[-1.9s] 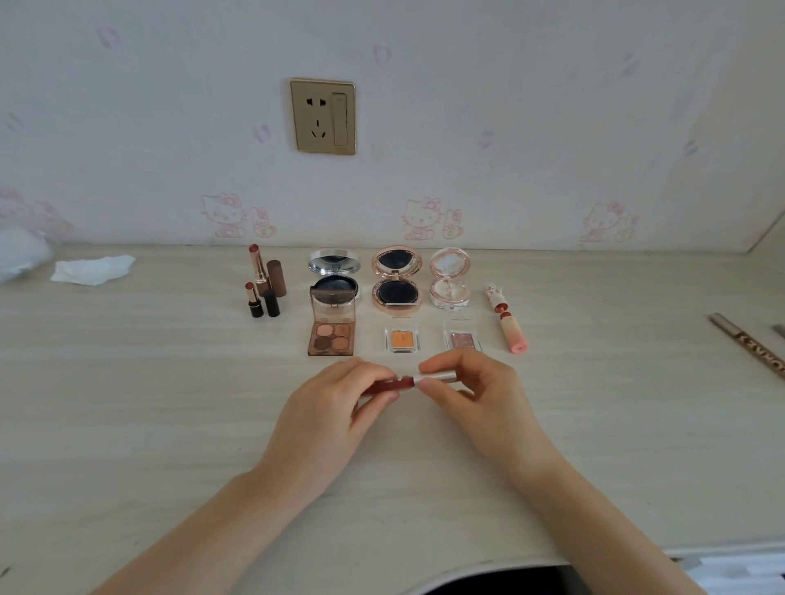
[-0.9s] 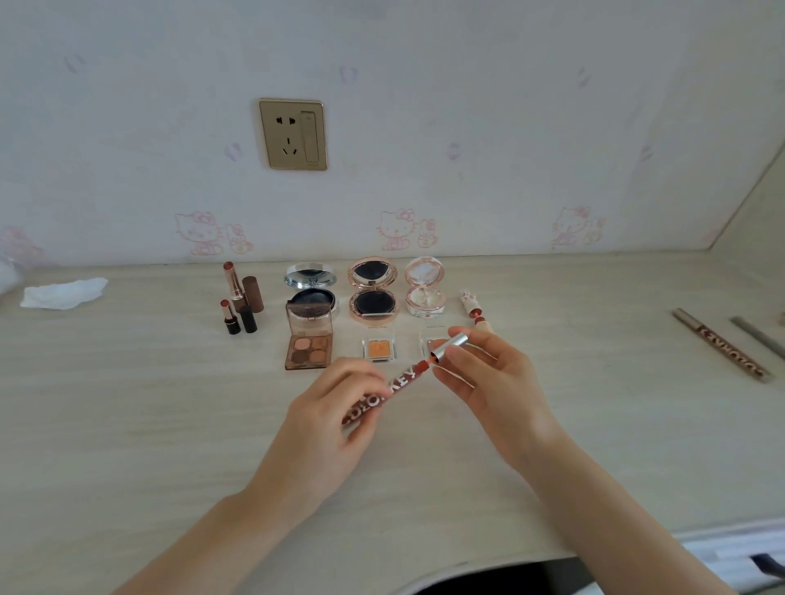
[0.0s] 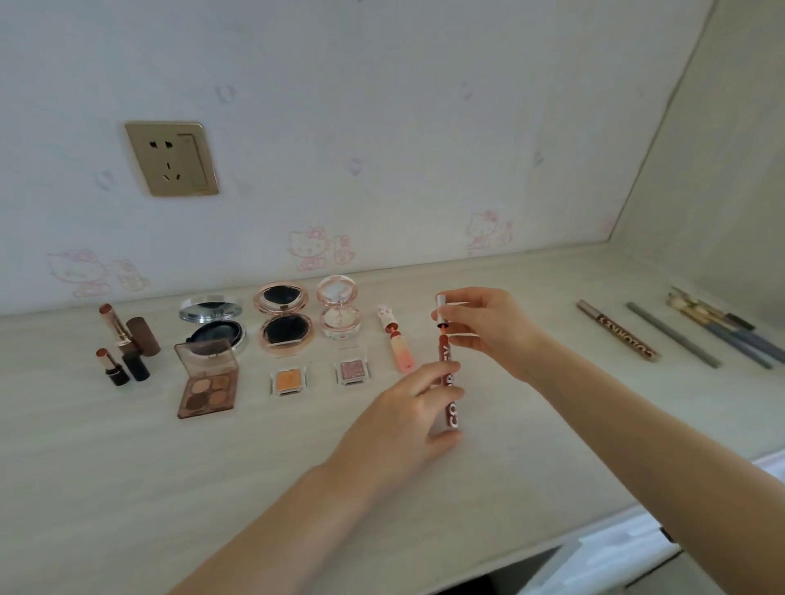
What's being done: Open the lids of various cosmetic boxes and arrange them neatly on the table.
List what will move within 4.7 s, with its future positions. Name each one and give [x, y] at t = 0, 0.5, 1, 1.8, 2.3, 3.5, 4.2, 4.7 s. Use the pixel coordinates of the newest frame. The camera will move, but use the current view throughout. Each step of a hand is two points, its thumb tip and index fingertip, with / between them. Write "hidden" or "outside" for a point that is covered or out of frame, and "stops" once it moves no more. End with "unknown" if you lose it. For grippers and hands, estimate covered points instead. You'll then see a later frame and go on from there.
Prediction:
red lip gloss with silver cap: [446, 362] [432, 340] [417, 335] [414, 335] [427, 343] stops
brown Colorkey lip gloss with gold cap: [618, 330] [618, 330] [618, 330] [618, 330] hidden [616, 318] [500, 323] [313, 359]
left hand: [460, 429]/[462, 389] [451, 396]/[450, 374] [436, 392]/[438, 377] [445, 378]/[448, 363] [525, 373]/[529, 366] [596, 305]/[577, 273] [500, 310]/[498, 308] [324, 354]/[325, 344]
right hand: [439, 311]/[434, 303] [417, 305]/[415, 298] [401, 303]/[401, 298] [429, 299]/[424, 294] [560, 332]/[551, 323] [635, 336]/[630, 317] [502, 360]/[515, 347] [362, 388]/[359, 387]

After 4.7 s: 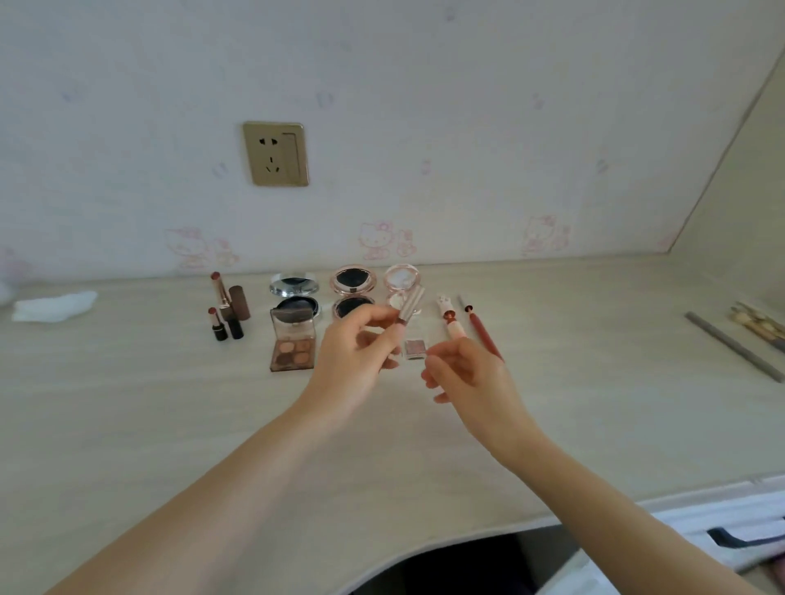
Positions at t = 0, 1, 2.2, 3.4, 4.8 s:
brown Colorkey lip gloss with gold cap: [395, 326] [361, 368] [361, 372] [361, 365] [471, 361]
left hand: [401, 324]/[403, 316] [354, 384]/[351, 365] [355, 382]/[361, 371] [350, 376]/[358, 365] [468, 437]/[480, 393]
right hand: [430, 358]/[428, 357] [407, 348]/[404, 365] [407, 355]/[403, 364] [412, 362]/[411, 341] [476, 307]/[472, 306]

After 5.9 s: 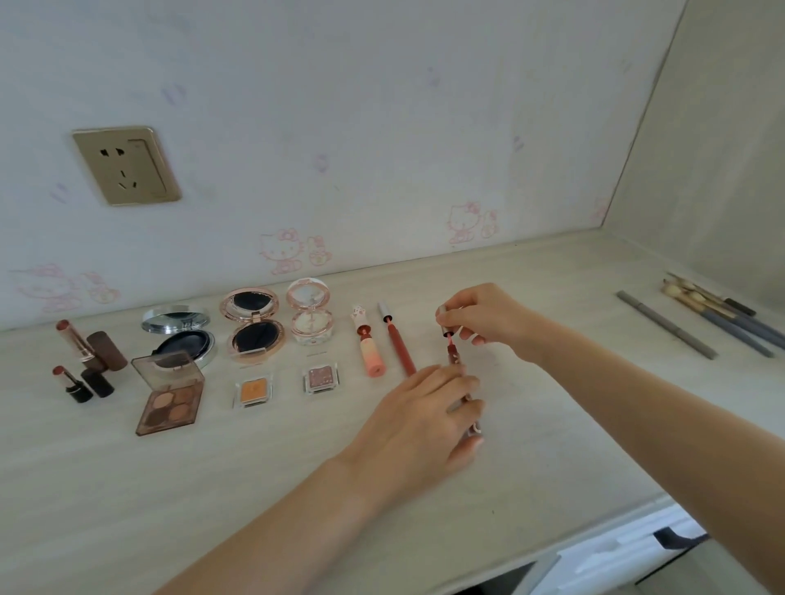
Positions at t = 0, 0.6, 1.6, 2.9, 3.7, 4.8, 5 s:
brown Colorkey lip gloss with gold cap: [457, 366] [425, 331] [418, 332] [421, 339] stops
gray eyebrow pencil: [666, 325] [666, 325] [666, 325] [672, 324] [632, 308] [251, 393] [225, 409]
gray eyebrow pencil cap: [628, 299] [628, 299] [628, 299] [639, 300] [593, 286] [233, 339] [209, 341]
left hand: [479, 432]/[477, 408] [452, 389]/[446, 377] [443, 388]/[443, 373] [631, 314]/[619, 290] [581, 285]/[578, 272] [256, 390]/[262, 379] [230, 393]/[233, 384]
right hand: [438, 317]/[437, 322] [405, 296]/[404, 298] [395, 295]/[402, 288] [691, 334]/[693, 320] [673, 331]/[664, 326] [293, 448]/[286, 450] [259, 460]/[250, 462]

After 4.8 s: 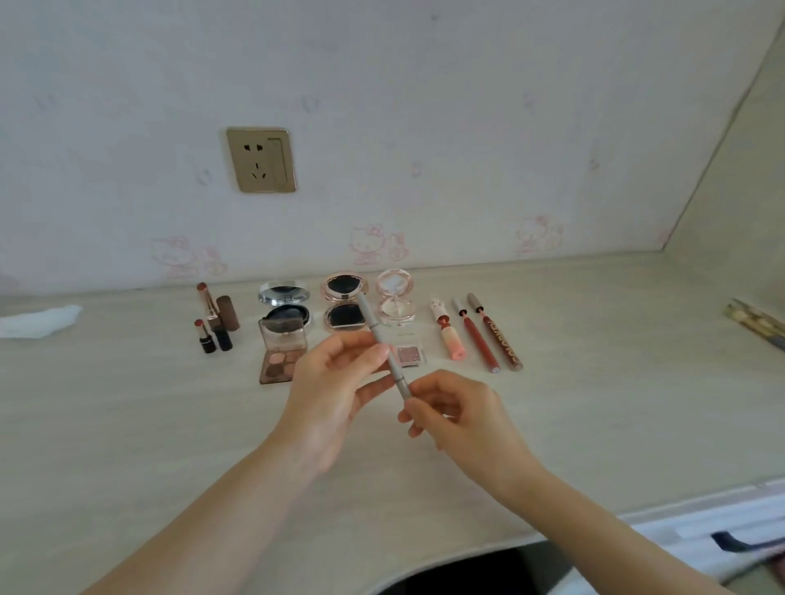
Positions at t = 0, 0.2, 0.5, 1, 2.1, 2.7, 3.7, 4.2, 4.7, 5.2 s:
gray eyebrow pencil: [385, 350] [362, 360] [336, 366] [340, 417] [328, 415] [279, 440] [182, 455] [180, 441] [184, 407] [182, 410]
gray eyebrow pencil cap: [365, 307] [345, 306] [367, 335] [376, 411] [389, 394] [358, 410] [226, 428] [222, 431] [213, 420] [204, 410]
left hand: [386, 349]/[387, 342] [364, 350]/[365, 344] [350, 368]/[356, 361] [365, 422]/[352, 421] [330, 418]/[342, 413] [306, 418]/[308, 387] [202, 473]/[208, 426] [202, 488]/[206, 425] [209, 442]/[202, 399] [199, 443]/[193, 400]
right hand: [408, 403]/[405, 402] [381, 408]/[376, 407] [394, 388]/[382, 392] [376, 415]/[370, 410] [398, 404]/[391, 389] [373, 414]/[359, 407] [234, 437]/[229, 428] [226, 432]/[223, 422] [212, 405]/[216, 400] [212, 411]/[214, 402]

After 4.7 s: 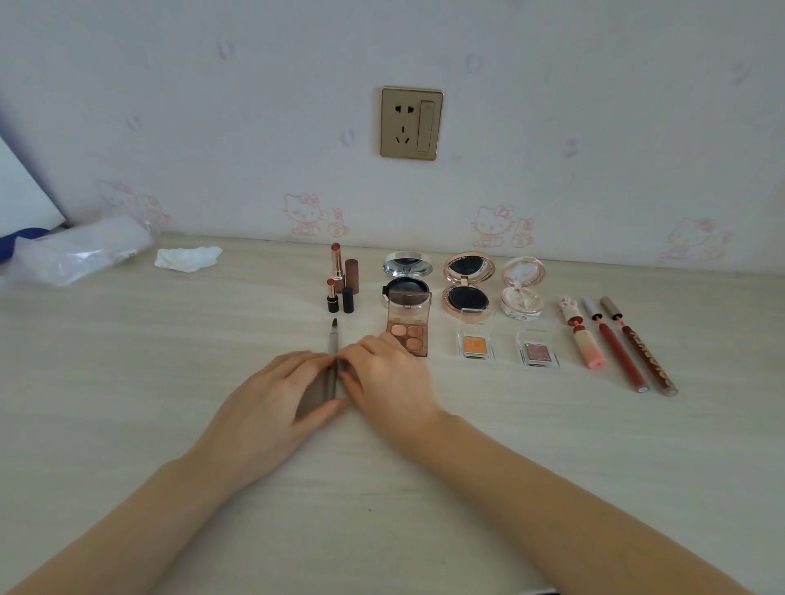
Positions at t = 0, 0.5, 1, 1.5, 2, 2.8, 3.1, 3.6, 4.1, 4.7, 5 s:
gray eyebrow pencil cap: [349, 380] [339, 368] stops
white liquid eyeliner pen: hidden hidden hidden hidden hidden hidden outside outside outside outside [667, 379]
dark eyeliner cap: hidden hidden hidden hidden outside outside outside outside outside outside [732, 388]
left hand: [345, 401]/[335, 357] [336, 400]/[328, 356] [334, 388]/[331, 361] [477, 401]/[484, 377] [764, 453]/[781, 434] outside outside outside outside outside [695, 386]/[679, 385]
right hand: [345, 365]/[346, 360] [346, 371]/[345, 362] [377, 377]/[370, 347] [569, 418]/[557, 381] outside outside outside outside outside outside [724, 364]/[701, 399]

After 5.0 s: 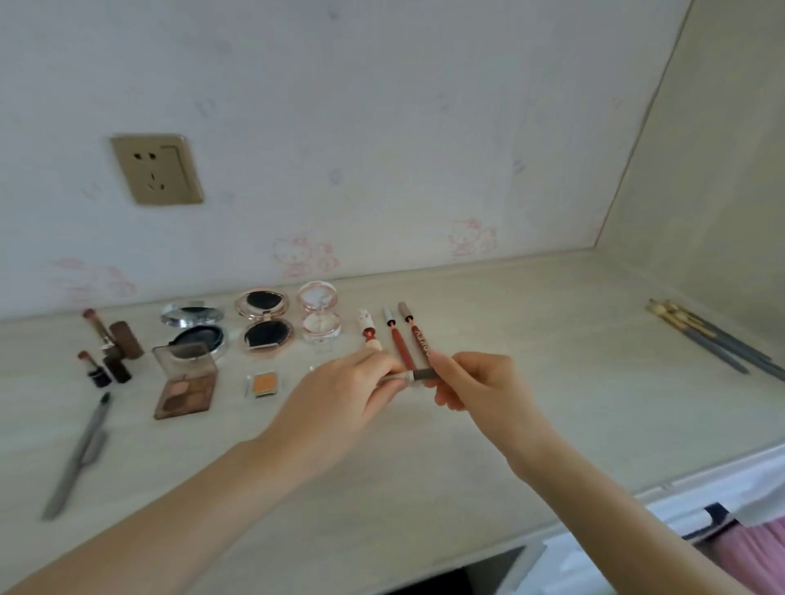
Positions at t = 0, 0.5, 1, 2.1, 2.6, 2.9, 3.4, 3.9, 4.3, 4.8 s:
white liquid eyeliner pen: [395, 377] [234, 451] [212, 451] [201, 475] [189, 475] [201, 456] [162, 444] [10, 465] [21, 445] [31, 461]
dark eyeliner cap: [424, 374] [254, 444] [250, 448] [215, 468] [223, 464] [253, 445] [212, 444] [89, 487] hidden hidden
left hand: [407, 378]/[402, 380] [251, 452]/[232, 464] [209, 444]/[207, 447] [234, 465]/[194, 492] [242, 481]/[173, 493] [208, 463]/[207, 462] [162, 455]/[156, 429] [27, 468]/[10, 466] [32, 440]/[31, 428] [28, 450]/[33, 437]
right hand: [432, 351]/[422, 387] [272, 433]/[258, 445] [267, 457]/[252, 434] [234, 455]/[224, 470] [241, 458]/[226, 461] [267, 449]/[249, 434] [241, 440]/[216, 441] [108, 484]/[79, 473] [20, 455]/[12, 443] [32, 451]/[38, 441]

